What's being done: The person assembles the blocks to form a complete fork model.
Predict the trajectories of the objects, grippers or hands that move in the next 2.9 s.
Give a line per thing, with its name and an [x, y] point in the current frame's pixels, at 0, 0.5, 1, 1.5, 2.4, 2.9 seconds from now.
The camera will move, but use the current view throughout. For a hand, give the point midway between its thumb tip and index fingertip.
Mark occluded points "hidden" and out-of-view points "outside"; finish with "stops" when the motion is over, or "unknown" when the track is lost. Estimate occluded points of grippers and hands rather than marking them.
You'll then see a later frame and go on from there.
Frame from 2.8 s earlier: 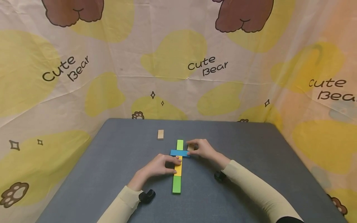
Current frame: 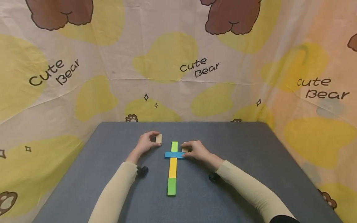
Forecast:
small natural wood block: [159, 139] [162, 142] [165, 144] stops
left hand: [158, 139] [162, 142] [164, 145] [165, 147] stops

